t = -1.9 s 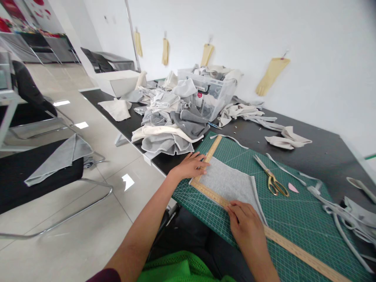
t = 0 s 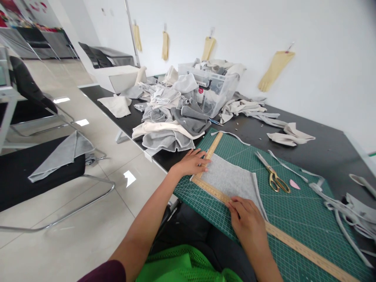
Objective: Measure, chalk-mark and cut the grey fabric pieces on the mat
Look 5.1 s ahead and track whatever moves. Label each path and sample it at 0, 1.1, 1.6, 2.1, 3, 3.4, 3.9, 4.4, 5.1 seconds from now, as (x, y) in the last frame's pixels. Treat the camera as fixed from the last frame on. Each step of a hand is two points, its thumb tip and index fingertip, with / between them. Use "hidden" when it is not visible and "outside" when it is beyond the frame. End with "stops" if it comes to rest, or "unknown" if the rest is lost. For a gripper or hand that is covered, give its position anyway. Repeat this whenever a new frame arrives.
left hand: (207, 170)/(212, 163) (207, 173)/(211, 163) (206, 171)/(211, 163) (206, 172)/(211, 163) (206, 172)/(211, 163) (216, 167)/(217, 155) (234, 191)/(225, 190) (234, 194)/(231, 185) (232, 193)/(233, 176)

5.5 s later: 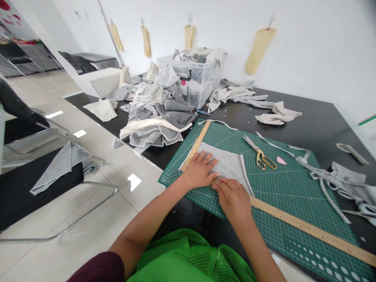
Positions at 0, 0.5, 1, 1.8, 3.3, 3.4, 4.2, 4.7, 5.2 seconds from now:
right hand: (217, 186)/(216, 187) (217, 186)/(216, 186) (217, 186)/(216, 187) (216, 186)/(217, 187) (218, 187)/(217, 187) (218, 187)/(217, 187) (218, 187)/(217, 187) (224, 191)/(218, 188) (260, 203)/(253, 200)

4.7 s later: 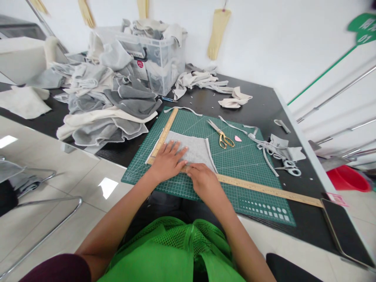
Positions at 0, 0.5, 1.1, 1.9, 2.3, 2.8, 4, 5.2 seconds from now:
right hand: (191, 174)/(186, 173) (221, 177)/(216, 176) (222, 177)/(217, 176) (220, 178)/(217, 177) (221, 179)/(217, 178) (221, 179)/(217, 177) (200, 178)/(195, 177) (195, 177)/(192, 175)

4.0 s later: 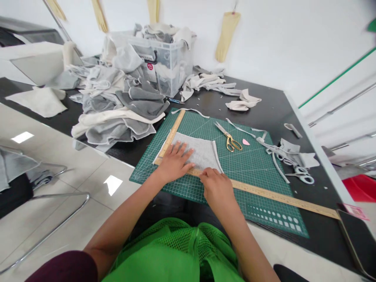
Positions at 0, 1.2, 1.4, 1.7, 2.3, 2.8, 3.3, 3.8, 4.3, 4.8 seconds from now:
pink tailor's chalk: (246, 142) (246, 142) (246, 142) (246, 142) (246, 141) (246, 141) (179, 167) hidden hidden hidden
left hand: (193, 165)/(193, 150) (194, 173)/(196, 174) (194, 173)/(195, 174) (195, 174)/(195, 174) (195, 173)/(196, 174) (191, 169)/(196, 172) (193, 157)/(192, 168) (187, 147)/(192, 168) (187, 148)/(191, 170) (189, 150)/(192, 170)
right hand: (207, 181)/(202, 180) (202, 180)/(198, 178) (197, 181)/(196, 177) (176, 200)/(175, 184) (229, 130)/(229, 128) (246, 140)/(248, 143) (188, 170)/(181, 169) (171, 177)/(166, 173) (170, 173)/(168, 172) (180, 176)/(177, 176)

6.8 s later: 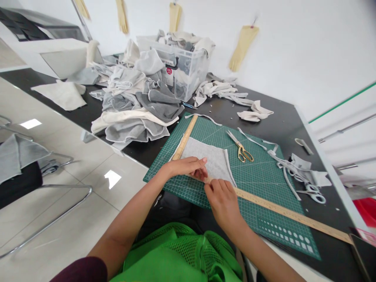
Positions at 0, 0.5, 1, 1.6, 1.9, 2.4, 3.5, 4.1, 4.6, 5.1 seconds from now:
pink tailor's chalk: hidden (205, 169) (208, 168) (184, 176) (184, 176) (182, 174) (183, 175) (183, 175) (171, 159) (169, 158)
left hand: (209, 160)/(207, 179) (210, 174)/(202, 177) (210, 168)/(203, 176) (182, 176)/(188, 176) (180, 179)/(188, 177) (176, 177)/(183, 175) (177, 176)/(182, 177) (180, 177)/(184, 176) (172, 158)/(170, 160) (172, 159)/(171, 160)
right hand: (211, 189)/(207, 191) (209, 170)/(207, 170) (212, 187)/(206, 183) (213, 186)/(208, 188) (213, 186)/(207, 188) (213, 186)/(207, 188) (211, 185)/(207, 188) (211, 185)/(207, 188) (213, 184)/(208, 185) (211, 183)/(207, 185)

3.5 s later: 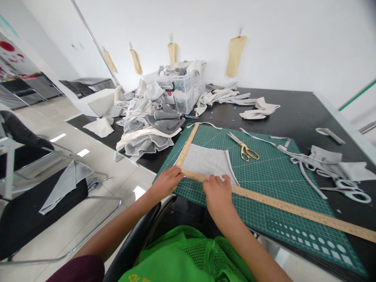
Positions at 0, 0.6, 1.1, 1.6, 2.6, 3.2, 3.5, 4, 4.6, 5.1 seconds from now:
pink tailor's chalk: (184, 177) (183, 177) (172, 164) (171, 163) (186, 178) (188, 180) (183, 178) (176, 175) (183, 177) (195, 172)
left hand: (178, 178)/(183, 179) (180, 178)/(185, 178) (172, 162)/(173, 164) (172, 163)/(174, 165) (182, 182)/(187, 180) (185, 180)/(190, 180) (186, 181)/(188, 180) (174, 177)/(178, 175) (179, 178)/(185, 178) (198, 171)/(199, 172)

